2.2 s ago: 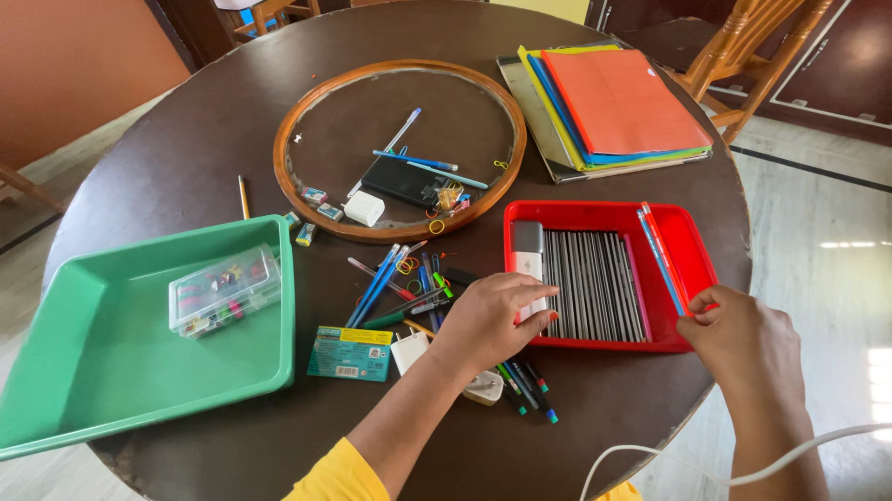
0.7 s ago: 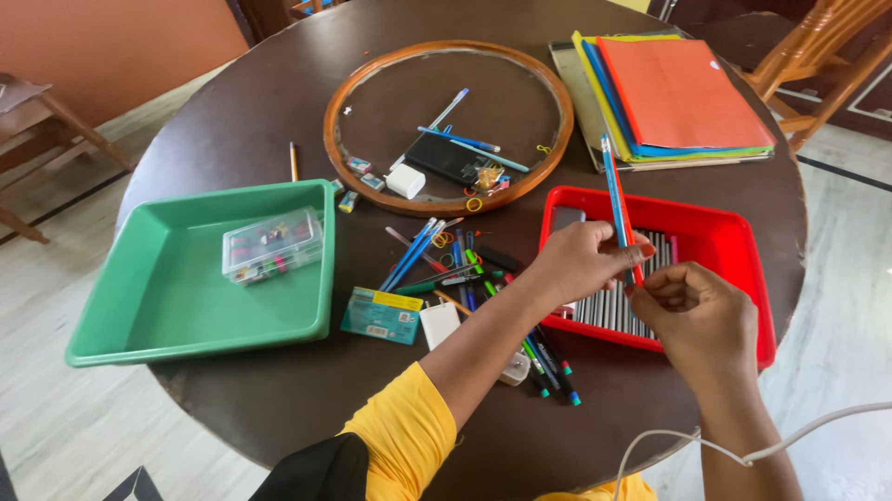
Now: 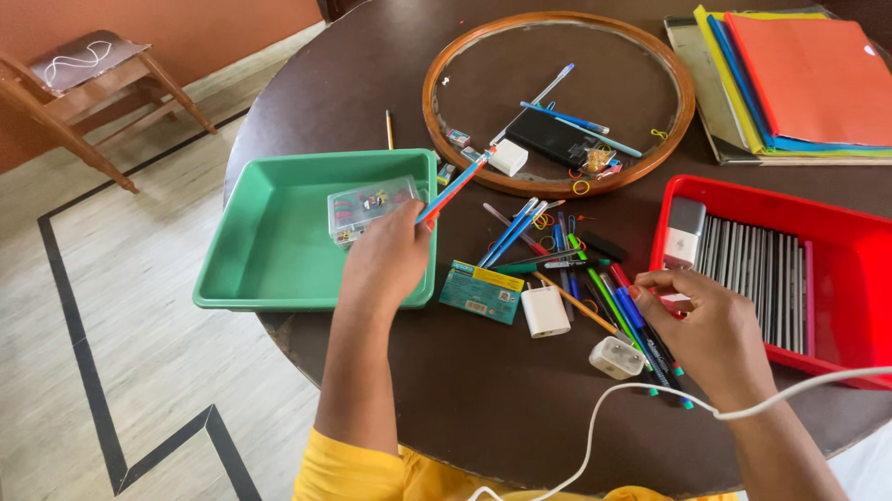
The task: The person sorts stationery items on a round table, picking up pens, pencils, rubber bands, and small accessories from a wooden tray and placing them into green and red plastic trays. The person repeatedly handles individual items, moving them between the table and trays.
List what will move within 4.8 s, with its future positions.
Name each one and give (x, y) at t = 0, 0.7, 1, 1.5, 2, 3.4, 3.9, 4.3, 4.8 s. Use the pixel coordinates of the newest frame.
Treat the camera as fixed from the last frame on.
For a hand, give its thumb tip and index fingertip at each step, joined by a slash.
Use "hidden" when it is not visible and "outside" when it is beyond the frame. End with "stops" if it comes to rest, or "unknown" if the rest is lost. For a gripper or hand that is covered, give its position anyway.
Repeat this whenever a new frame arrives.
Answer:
red and blue pen pair: (452, 191) (551, 239) (551, 245) (547, 234) (547, 238) (537, 217) (538, 218) (537, 219) (521, 217)
black marker with red cap: (641, 312) (641, 312) (641, 312) (641, 312) (641, 312) (840, 252) (829, 256) (835, 259) (845, 264)
yellow pencil: (576, 303) (576, 303) (576, 303) (576, 303) (576, 303) (576, 303) (576, 303) (576, 303) (550, 276)
left hand: (427, 217)/(421, 207) (509, 249)/(527, 228) (553, 262)/(546, 230) (542, 260)/(548, 236) (532, 256)/(544, 230) (537, 248)/(546, 235) (541, 248)/(547, 236) (540, 248)/(548, 233) (517, 237)/(533, 224)
right hand: (636, 295)/(643, 277) (645, 310)/(652, 294) (662, 328)/(660, 313) (693, 332)/(680, 324) (704, 333)/(703, 323) (834, 293)/(857, 299) (833, 284)/(870, 292) (792, 246)/(814, 255) (563, 303)/(564, 288)

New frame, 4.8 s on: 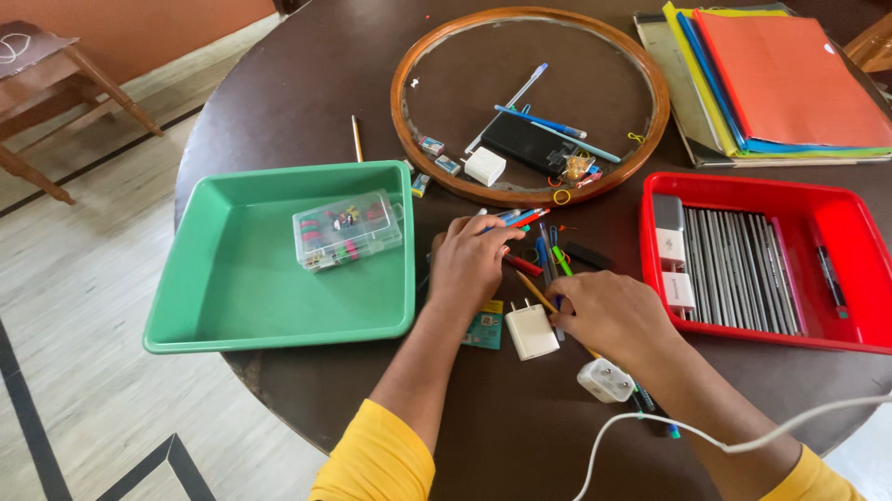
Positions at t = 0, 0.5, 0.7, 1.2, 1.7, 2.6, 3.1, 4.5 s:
red and blue pen pair: (505, 228) (514, 232) (518, 224) (492, 244) stops
yellow pencil: (541, 295) (599, 261) (632, 238) (622, 275) (637, 266) (789, 228) (807, 257) (790, 272)
left hand: (502, 251)/(518, 236) (508, 249)/(514, 227) (522, 251)/(528, 231) (579, 284)/(594, 265) (572, 270)/(583, 252) (559, 258)/(567, 239) stops
right hand: (555, 321)/(553, 303) (595, 269)/(602, 253) (631, 248)/(626, 234) (671, 273)/(657, 267) (728, 290)/(724, 275) (822, 289)/(831, 279) (823, 304)/(830, 306) (820, 303)/(802, 290)

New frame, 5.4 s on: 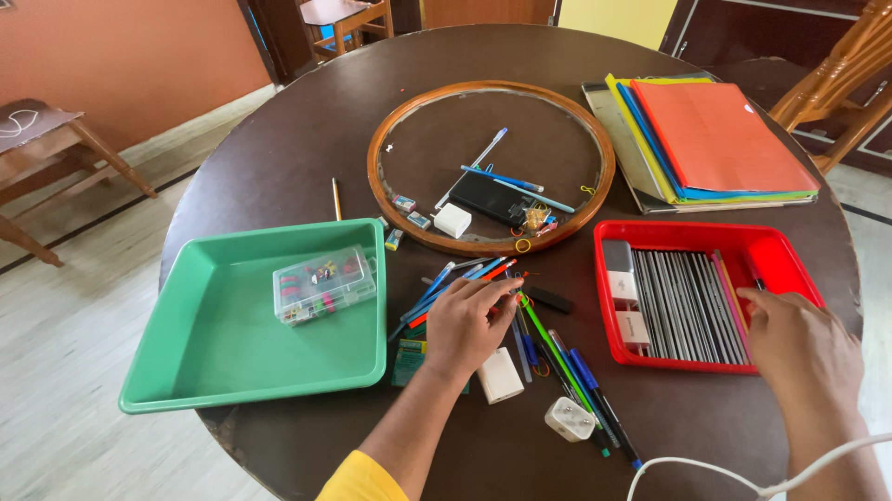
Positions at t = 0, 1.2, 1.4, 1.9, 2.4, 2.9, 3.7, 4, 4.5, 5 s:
red and blue pen pair: (466, 283) (477, 292) (478, 295) (493, 314) (505, 316) (516, 309) (475, 277) (481, 288) (472, 307) (426, 312)
short gray striped pencil: (471, 263) hidden hidden (523, 280) (594, 279) (606, 305) (545, 331) (536, 344) stops
blue pen with silver tip: (428, 292) hidden hidden (496, 299) (506, 306) (515, 300) (465, 269) (482, 273) stops
blue pen with silver tip: (439, 294) hidden hidden (498, 306) (507, 311) (497, 292) (483, 267) (495, 275) stops
left hand: (514, 299)/(518, 282) (486, 302)/(473, 281) (480, 305)/(470, 286) (484, 311)/(491, 289) (498, 315)/(518, 297) (510, 318)/(517, 298) (459, 301)/(480, 285) (486, 304)/(500, 283) (513, 314)/(509, 285) (507, 312)/(498, 268)
right hand: (763, 310)/(744, 291) (489, 274)/(464, 256) (491, 274)/(495, 272) (525, 296)/(538, 288) (597, 282)/(601, 262) (603, 307)/(603, 289) (535, 333)/(544, 327) (516, 298)/(524, 287) (416, 232)/(417, 223) (339, 219)/(341, 205)

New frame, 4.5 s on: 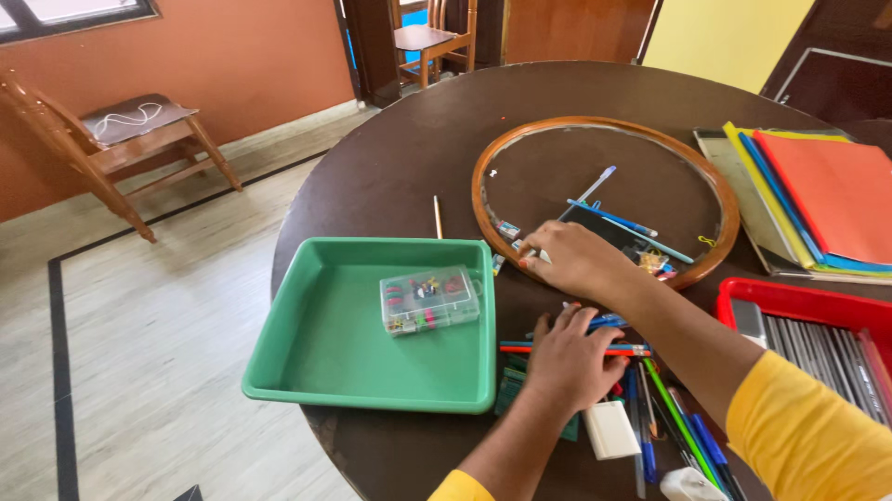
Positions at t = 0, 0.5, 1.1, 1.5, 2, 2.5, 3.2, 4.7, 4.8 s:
red and blue pen pair: (574, 349) (524, 349) (526, 347) (571, 344) stops
yellow pencil with dark end: (438, 217) (434, 221) (449, 227) (532, 199) outside outside (886, 367) hidden hidden
left hand: (621, 364)/(616, 331) (618, 361)/(608, 312) (621, 357)/(608, 312) (616, 358)/(611, 328) (630, 364)/(621, 332) stops
right hand: (525, 263)/(523, 254) (429, 239)/(432, 225) (449, 242)/(458, 240) (531, 206)/(529, 201) outside outside outside/(877, 363) (809, 357)/(849, 325) (820, 348)/(859, 311)

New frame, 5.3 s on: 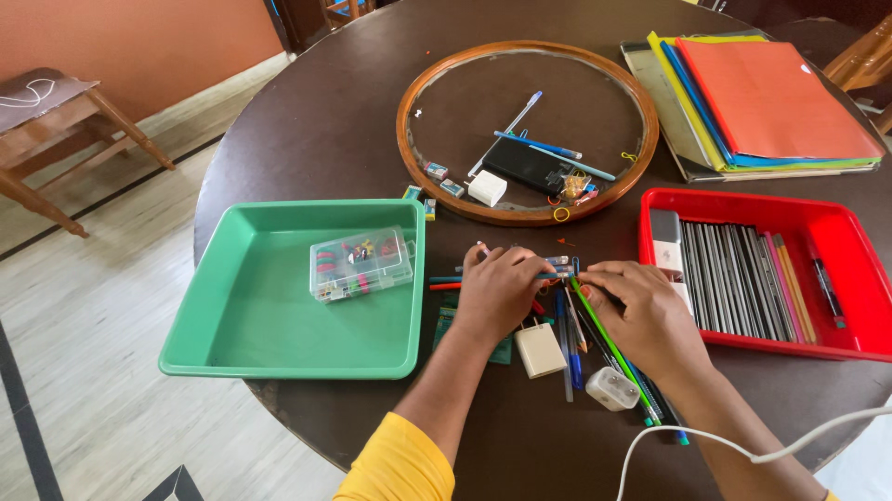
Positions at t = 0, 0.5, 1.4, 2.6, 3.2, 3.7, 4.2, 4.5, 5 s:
red and blue pen pair: (502, 280) (505, 281) (504, 272) (513, 252) (537, 275) (542, 266) (548, 264) (544, 266) (543, 270)
green plastic tray: (301, 288) (301, 288) (301, 288) (301, 288) (301, 288) (328, 322) (345, 321) stops
clear plastic box of pins: (361, 263) (361, 263) (361, 263) (361, 263) (361, 263) (361, 263) (361, 263) (382, 273) (380, 258)
teal and yellow card packet: (472, 337) (472, 337) (472, 337) (472, 337) (472, 337) (502, 328) (522, 325) stops
flat white charger: (539, 349) (539, 349) (539, 349) (539, 349) (539, 349) (554, 349) (573, 354) stops
left hand: (539, 279)/(545, 272) (538, 295)/(555, 270) (536, 285)/(554, 272) (563, 291)/(574, 286) (405, 314)/(370, 295) (479, 361)/(454, 357) (465, 335)/(432, 301) (389, 327)/(383, 270) (361, 291)/(368, 272)
right hand: (586, 293)/(586, 273) (592, 295)/(587, 262) (585, 298)/(582, 272) (578, 313)/(582, 294) (594, 311)/(598, 297) stops

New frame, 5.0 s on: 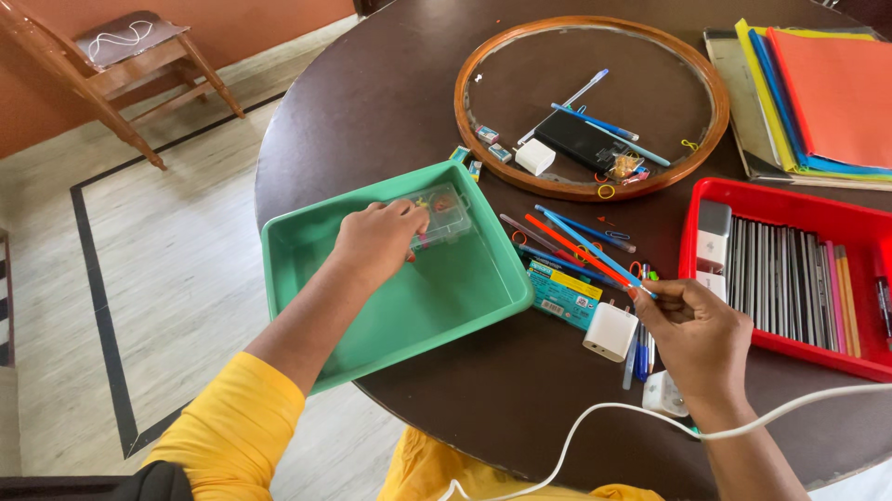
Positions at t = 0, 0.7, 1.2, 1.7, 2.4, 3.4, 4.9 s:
red and blue pen pair: (588, 249) (486, 289) (453, 320) (454, 322) hidden (496, 305) (496, 305)
bright green pen: (646, 340) (646, 340) (646, 340) (646, 340) (646, 340) (776, 337) (464, 310)
left hand: (404, 247)/(413, 229) (438, 249)/(445, 219) (420, 332)/(440, 316) (420, 325)/(449, 316) (572, 311)/(586, 282) (668, 313)/(678, 310) (422, 319)/(437, 302)
right hand: (639, 293)/(645, 283) (557, 299)/(561, 283) (509, 296)/(496, 285) (600, 283)/(599, 260) (714, 270)/(720, 258) (673, 352)/(696, 352) (708, 354)/(721, 344)

